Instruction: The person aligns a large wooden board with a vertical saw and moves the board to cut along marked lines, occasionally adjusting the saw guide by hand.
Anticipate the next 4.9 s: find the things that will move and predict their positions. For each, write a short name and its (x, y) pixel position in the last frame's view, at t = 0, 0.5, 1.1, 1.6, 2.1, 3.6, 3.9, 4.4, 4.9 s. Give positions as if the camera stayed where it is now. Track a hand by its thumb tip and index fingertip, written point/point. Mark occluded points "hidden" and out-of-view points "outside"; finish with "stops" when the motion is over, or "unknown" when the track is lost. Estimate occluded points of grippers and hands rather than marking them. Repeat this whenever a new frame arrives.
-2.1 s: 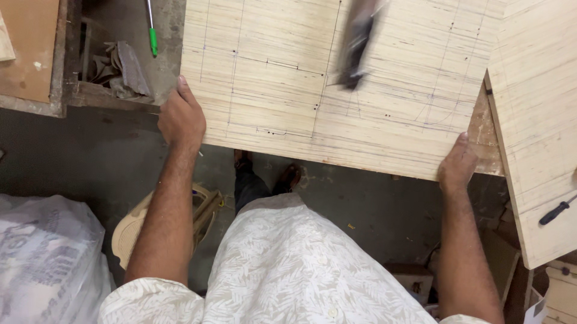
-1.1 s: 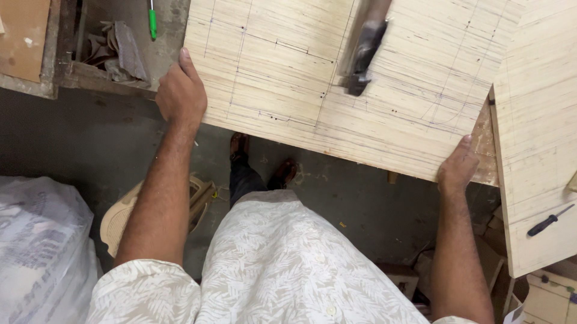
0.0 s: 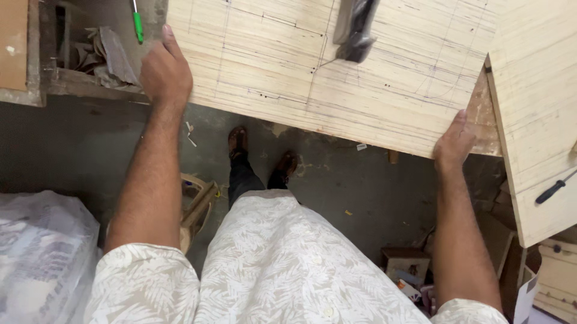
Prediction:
square plywood board with marked lines: (338, 36) (353, 65) (371, 115) (364, 94) (366, 92) (361, 105) stops
left hand: (168, 28)/(173, 54) outside (257, 44)/(223, 10) (242, 29)/(208, 15) (239, 25)/(210, 17) (232, 20)/(210, 18) (230, 18)/(207, 15) (230, 18)/(207, 16) (234, 30)/(204, 19)
right hand: (463, 113)/(444, 128) (401, 181)/(395, 181) (291, 243)/(286, 234) (458, 242)/(443, 227) (460, 236)/(442, 223) (443, 240)/(428, 221) (445, 242)/(430, 223) (447, 240)/(431, 225) (449, 239)/(431, 226)

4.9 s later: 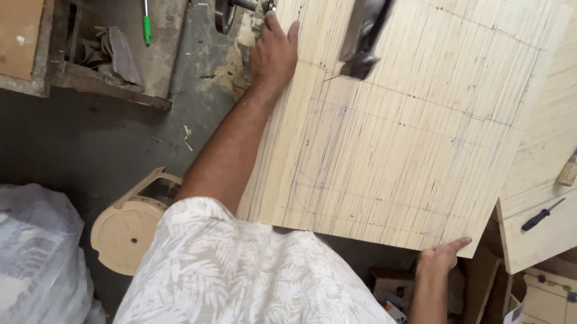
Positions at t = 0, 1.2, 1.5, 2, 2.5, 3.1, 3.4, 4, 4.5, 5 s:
square plywood board with marked lines: (401, 101) (382, 37) (386, 55) (390, 76) (393, 97) (372, 104) (380, 89) stops
left hand: (295, 24)/(266, 11) (333, 147)/(311, 110) (312, 136)/(298, 99) (289, 100)/(279, 61) (279, 76)/(277, 36) (272, 56)/(248, 24) (270, 45)/(239, 33) (262, 42)/(235, 36) stops
right hand: (472, 240)/(451, 228) (451, 148)/(436, 159) (418, 176)/(410, 182) (357, 212)/(347, 211) (371, 226)/(359, 220) (452, 257)/(436, 226) (457, 237)/(441, 217) stops

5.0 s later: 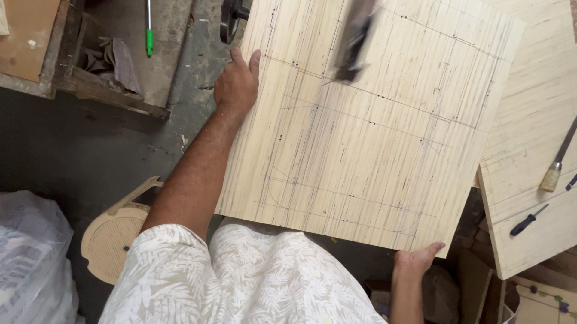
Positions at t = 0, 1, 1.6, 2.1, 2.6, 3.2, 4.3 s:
square plywood board with marked lines: (368, 102) (367, 104) (371, 103) (368, 104) (368, 101) (361, 66) (366, 78)
left hand: (257, 53)/(234, 50) (257, 54)/(232, 47) (257, 51)/(233, 46) (259, 50)/(235, 44) (251, 57)/(234, 57) (321, 157)/(293, 124) (295, 159)/(277, 123)
right hand: (445, 245)/(430, 224) (444, 249)/(429, 229) (446, 246)/(432, 224) (442, 252)/(428, 232) (449, 246)/(431, 221) (431, 166)/(432, 152) (379, 202)/(380, 204)

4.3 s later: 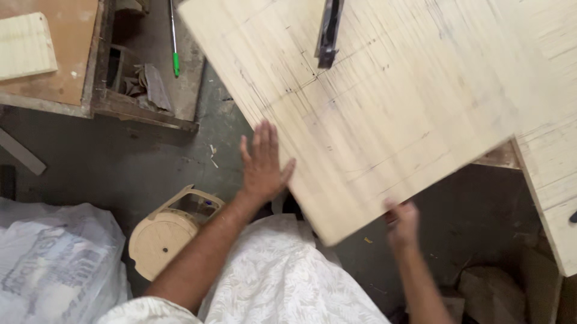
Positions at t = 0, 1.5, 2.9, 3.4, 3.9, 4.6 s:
square plywood board with marked lines: (356, 72) (334, 78) (291, 84) (324, 73) (330, 68) (332, 68)
left hand: (293, 159)/(270, 125) (287, 202)/(255, 170) (280, 185)/(281, 169) (268, 167)/(273, 154) stops
right hand: (389, 198)/(391, 201) (431, 173)/(424, 172) (439, 178)/(453, 174) (393, 167)/(421, 160) (393, 166)/(421, 155) (450, 16)/(388, 26)

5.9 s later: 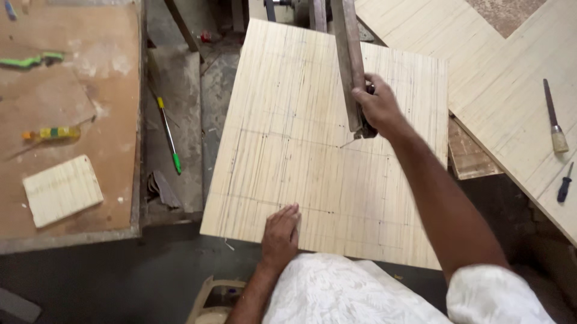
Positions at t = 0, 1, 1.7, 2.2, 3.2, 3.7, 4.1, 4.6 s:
square plywood board with marked lines: (334, 138) (349, 138) (349, 138) (349, 138) (372, 138) (326, 88) (313, 60) (309, 60)
left hand: (294, 224)/(297, 214) (331, 180)/(332, 168) (334, 164)/(337, 158) (294, 263)/(296, 267) (257, 217)/(263, 208) (226, 131)/(230, 131) (325, 172)/(324, 162) (328, 167)/(328, 160)
right hand: (352, 97)/(358, 85) (350, 115)/(345, 109) (316, 148)/(331, 113) (388, 207)/(390, 168) (508, 304)/(491, 248) (401, 228)/(389, 195) (358, 193)/(358, 167) (340, 193)/(337, 167)

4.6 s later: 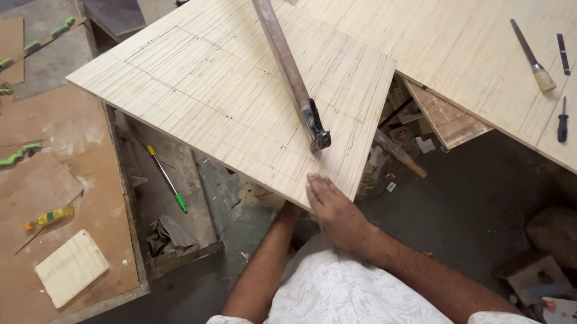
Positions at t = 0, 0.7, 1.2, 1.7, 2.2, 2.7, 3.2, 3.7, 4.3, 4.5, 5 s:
square plywood board with marked lines: (257, 81) (238, 106) (256, 121) (300, 98) (296, 96) (296, 101) (298, 101) (296, 98) (306, 103) (310, 103) (302, 104)
left hand: (316, 175)/(316, 166) (247, 215)/(245, 198) (209, 243)/(212, 229) (270, 194)/(272, 183) (291, 177)/(286, 172) (290, 176)/(285, 171) (290, 179)/(286, 174) (292, 178)/(288, 174) (304, 210)/(298, 205) (318, 211)/(315, 208) (299, 177)/(300, 169)
right hand: (321, 208)/(310, 183) (371, 165)/(373, 124) (379, 143)/(365, 115) (389, 200)/(359, 171) (387, 191)/(361, 166) (382, 194)/(357, 169) (384, 198)/(358, 171) (379, 196)/(355, 171) (377, 200)/(357, 175) (374, 204)/(355, 176) (370, 193)/(342, 180)

